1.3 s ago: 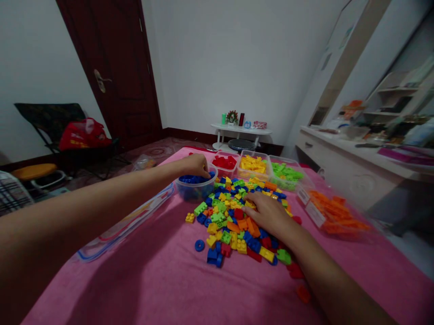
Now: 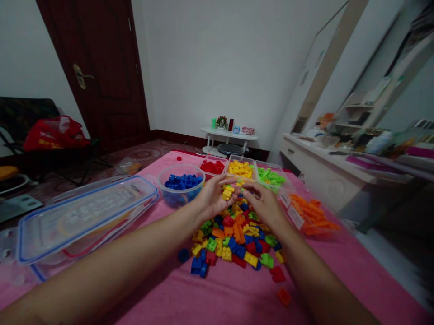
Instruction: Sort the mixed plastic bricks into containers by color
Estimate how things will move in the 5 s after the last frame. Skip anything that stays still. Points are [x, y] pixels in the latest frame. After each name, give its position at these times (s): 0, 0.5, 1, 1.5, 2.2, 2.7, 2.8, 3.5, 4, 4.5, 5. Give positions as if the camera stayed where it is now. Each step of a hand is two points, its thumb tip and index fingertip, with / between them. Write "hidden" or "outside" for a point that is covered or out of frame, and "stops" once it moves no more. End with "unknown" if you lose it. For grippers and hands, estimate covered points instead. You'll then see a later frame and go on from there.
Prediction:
handful of yellow bricks: [228, 191] [245, 197] hidden hidden hidden hidden hidden hidden hidden hidden hidden
small bunch of blue bricks: hidden hidden hidden hidden hidden [217, 180] [207, 166] hidden hidden hidden hidden
pile of mixed plastic bricks: [234, 233] [234, 233] [234, 233] [234, 233] [234, 233] [234, 233] [234, 233] [224, 221] [218, 239] stops
left hand: [229, 175]/[237, 180] [231, 182]/[238, 179] [228, 199]/[233, 190] [229, 203]/[235, 197] [234, 195]/[237, 190] [233, 176]/[234, 180] [222, 166]/[224, 168] [211, 177]/[217, 173] [217, 209]/[217, 204] [214, 205]/[222, 198] [199, 226]/[207, 215]
right hand: [243, 191]/[240, 186] [253, 185]/[243, 185] [244, 150]/[243, 153] [248, 199]/[242, 192] [246, 201]/[241, 197] [228, 188]/[231, 171] [222, 188]/[224, 177] [208, 229]/[207, 234] [232, 208]/[227, 201] [239, 205]/[233, 202] [213, 214]/[211, 210]

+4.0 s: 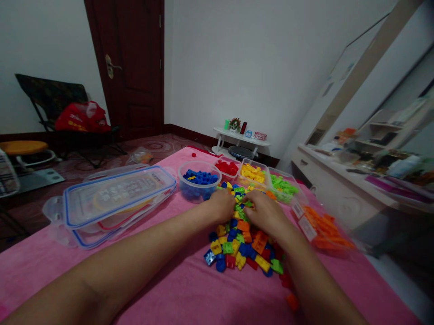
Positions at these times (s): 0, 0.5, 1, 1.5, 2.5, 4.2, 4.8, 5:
pile of mixed plastic bricks: [245, 232] [245, 232] [245, 232] [245, 232] [245, 232] [245, 232] [252, 226] [253, 226]
left hand: [232, 208]/[231, 203] [231, 204]/[237, 198] [214, 221]/[222, 212] [223, 209]/[225, 209] [247, 185]/[242, 193] unknown
right hand: [247, 209]/[242, 202] [254, 208]/[248, 204] [229, 212]/[226, 209] [232, 221]/[225, 215] [241, 208]/[238, 203] [252, 187]/[251, 184] [198, 226]/[201, 205] [206, 215]/[210, 214]

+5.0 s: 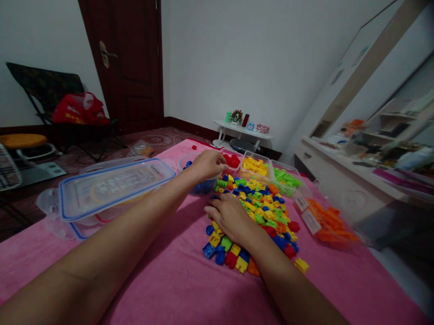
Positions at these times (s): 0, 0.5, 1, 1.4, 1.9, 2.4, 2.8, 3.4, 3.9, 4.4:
pile of mixed plastic bricks: [256, 219] [244, 229] [244, 229] [244, 229] [244, 229] [262, 213] [256, 218] stops
left hand: [227, 167]/[226, 165] [255, 168]/[254, 177] [221, 163]/[223, 162] [224, 170]/[225, 168] [227, 170]/[227, 169] [229, 167]/[231, 166] [232, 174]/[236, 176] [223, 202]/[225, 196] [214, 199]/[224, 204] [212, 214]/[219, 215]
right hand: [207, 208]/[211, 207] [243, 184]/[236, 176] [239, 182]/[234, 177] [213, 191]/[217, 177] [234, 199]/[235, 201] [227, 222]/[222, 213] [241, 191]/[239, 184] [242, 213]/[234, 208] [235, 218]/[228, 214] [237, 219]/[229, 214]

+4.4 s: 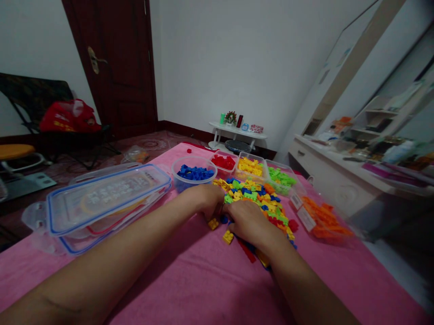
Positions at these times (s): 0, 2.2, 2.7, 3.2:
right hand: [233, 221]/[226, 217] [252, 179]/[250, 180] [247, 182]/[244, 184] [240, 188]/[237, 190]

